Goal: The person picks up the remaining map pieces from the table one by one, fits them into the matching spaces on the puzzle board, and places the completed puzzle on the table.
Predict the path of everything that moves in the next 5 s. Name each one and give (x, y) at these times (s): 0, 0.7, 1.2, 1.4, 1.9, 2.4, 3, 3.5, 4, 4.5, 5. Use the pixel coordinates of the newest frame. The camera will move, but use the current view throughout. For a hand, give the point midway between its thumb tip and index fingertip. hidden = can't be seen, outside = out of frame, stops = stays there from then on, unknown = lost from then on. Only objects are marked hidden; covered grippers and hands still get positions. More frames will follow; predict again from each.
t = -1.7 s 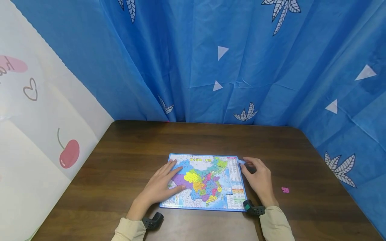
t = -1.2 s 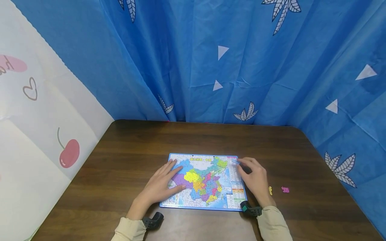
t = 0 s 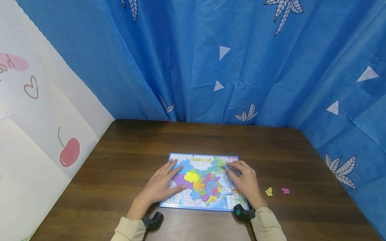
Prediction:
right hand: (227, 170) (223, 172) (222, 173) (221, 173) (221, 173) (221, 173) (223, 173) (227, 173) (231, 175) (238, 177) (246, 178)

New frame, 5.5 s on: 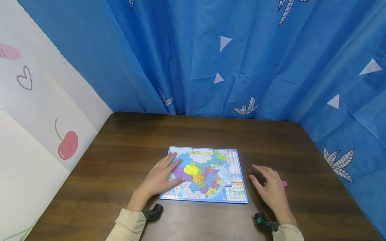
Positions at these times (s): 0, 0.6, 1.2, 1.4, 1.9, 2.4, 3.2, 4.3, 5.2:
yellow map puzzle piece: (268, 185) (268, 185) (265, 181) (262, 178) (261, 177) (259, 176) (257, 176) (253, 174) (245, 169)
right hand: (253, 173) (262, 176) (261, 178) (261, 177) (263, 178) (261, 179) (258, 177) (255, 176) (245, 171)

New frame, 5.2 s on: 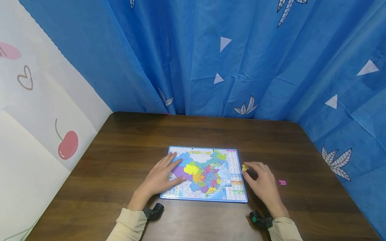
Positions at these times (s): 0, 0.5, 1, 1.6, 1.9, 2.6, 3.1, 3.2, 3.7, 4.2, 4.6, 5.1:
yellow map puzzle piece: (245, 168) (238, 165) (231, 163) (222, 164) (218, 164) (213, 166) stops
right hand: (245, 171) (238, 168) (230, 166) (221, 166) (217, 167) (212, 169) (210, 170) stops

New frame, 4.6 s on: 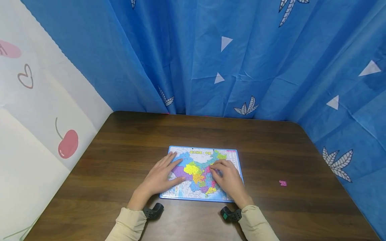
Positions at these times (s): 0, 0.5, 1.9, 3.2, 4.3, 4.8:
right hand: (210, 172) (209, 173) (210, 171) (208, 172) (216, 172) (225, 171)

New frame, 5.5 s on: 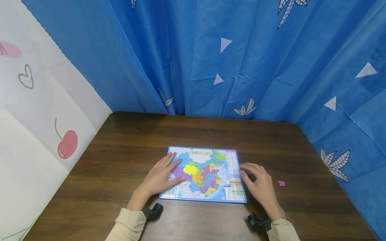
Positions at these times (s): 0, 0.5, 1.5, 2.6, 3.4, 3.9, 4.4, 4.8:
pink map puzzle piece: (282, 183) (282, 183) (282, 183) (280, 183) (278, 180) (271, 176) (265, 172) (256, 167)
right hand: (242, 172) (256, 174) (278, 181) (281, 184) (279, 182) (273, 177) (266, 175) (258, 170)

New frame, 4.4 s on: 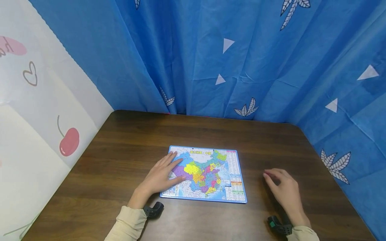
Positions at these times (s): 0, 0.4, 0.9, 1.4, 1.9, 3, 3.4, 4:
pink map puzzle piece: (266, 173) (257, 168) (246, 164) (236, 162) (228, 161) (219, 163) (218, 164) (216, 165)
right hand: (267, 175) (259, 171) (247, 167) (236, 165) (227, 165) (217, 166) stops

